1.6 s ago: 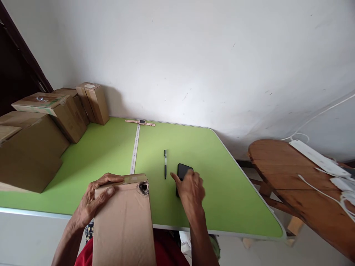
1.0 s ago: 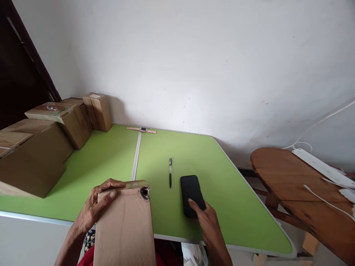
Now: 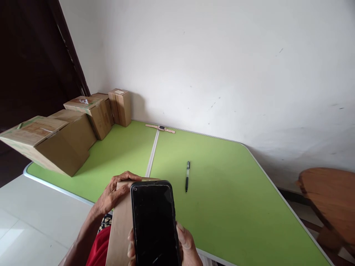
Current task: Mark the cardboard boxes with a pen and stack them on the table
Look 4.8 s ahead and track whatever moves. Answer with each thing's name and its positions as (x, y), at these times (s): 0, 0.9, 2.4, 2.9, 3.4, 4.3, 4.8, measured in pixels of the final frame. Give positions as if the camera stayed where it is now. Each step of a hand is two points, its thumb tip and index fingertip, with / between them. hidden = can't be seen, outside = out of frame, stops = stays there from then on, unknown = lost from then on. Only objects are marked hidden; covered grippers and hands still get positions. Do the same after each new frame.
small plain cardboard box with a corner hole: (122, 225) (128, 227) (131, 209) (109, 178) (106, 146) (113, 125) (109, 122)
black smartphone: (155, 228) (169, 224) (201, 196) stops
left hand: (133, 184)/(141, 182) (133, 181)/(139, 181) (104, 186)/(118, 171) unknown
right hand: (175, 221)/(154, 212) (191, 213)/(154, 213) unknown

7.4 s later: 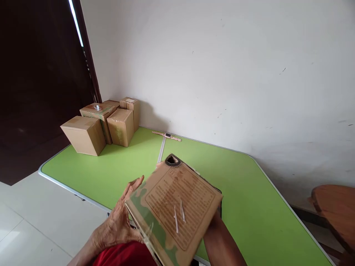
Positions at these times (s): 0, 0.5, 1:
large cardboard box with green print: (174, 211) (187, 246) (191, 262)
left hand: (148, 239)/(141, 183) (137, 242)/(149, 205) (158, 242)/(164, 199)

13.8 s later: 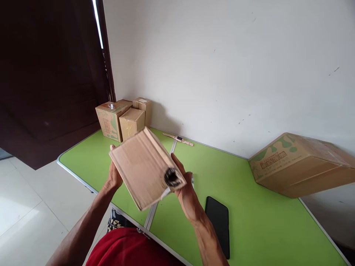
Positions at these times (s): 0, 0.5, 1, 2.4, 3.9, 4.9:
small plain cardboard box with a corner hole: (146, 168) (150, 176) (165, 186) (164, 200) (161, 197) (171, 200)
black and clear pen: (192, 181) (192, 181) hidden hidden (220, 181) (226, 190)
right hand: (183, 170)/(172, 155) (158, 186)/(167, 194) (198, 179)/(188, 162) (202, 176)/(195, 167) (200, 174)/(193, 175) unknown

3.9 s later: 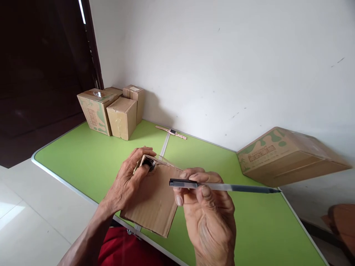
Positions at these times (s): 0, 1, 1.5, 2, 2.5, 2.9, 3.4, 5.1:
black smartphone: (211, 226) (211, 226) (211, 226) (211, 226) (211, 226) (211, 226) (211, 226) (160, 259)
small plain cardboard box with a corner hole: (153, 196) (161, 201) (161, 200) (161, 202) (162, 203) (163, 201) (153, 195) hidden
black and clear pen: (223, 187) (230, 197) (234, 201) (221, 209) (214, 213) (248, 223) (183, 168) (189, 173)
left hand: (147, 163)/(156, 158) (154, 166)/(162, 161) (156, 169)/(162, 158) (161, 190)/(164, 153) (164, 190)/(166, 154) (159, 189)/(163, 155) (151, 177)/(151, 153) unknown

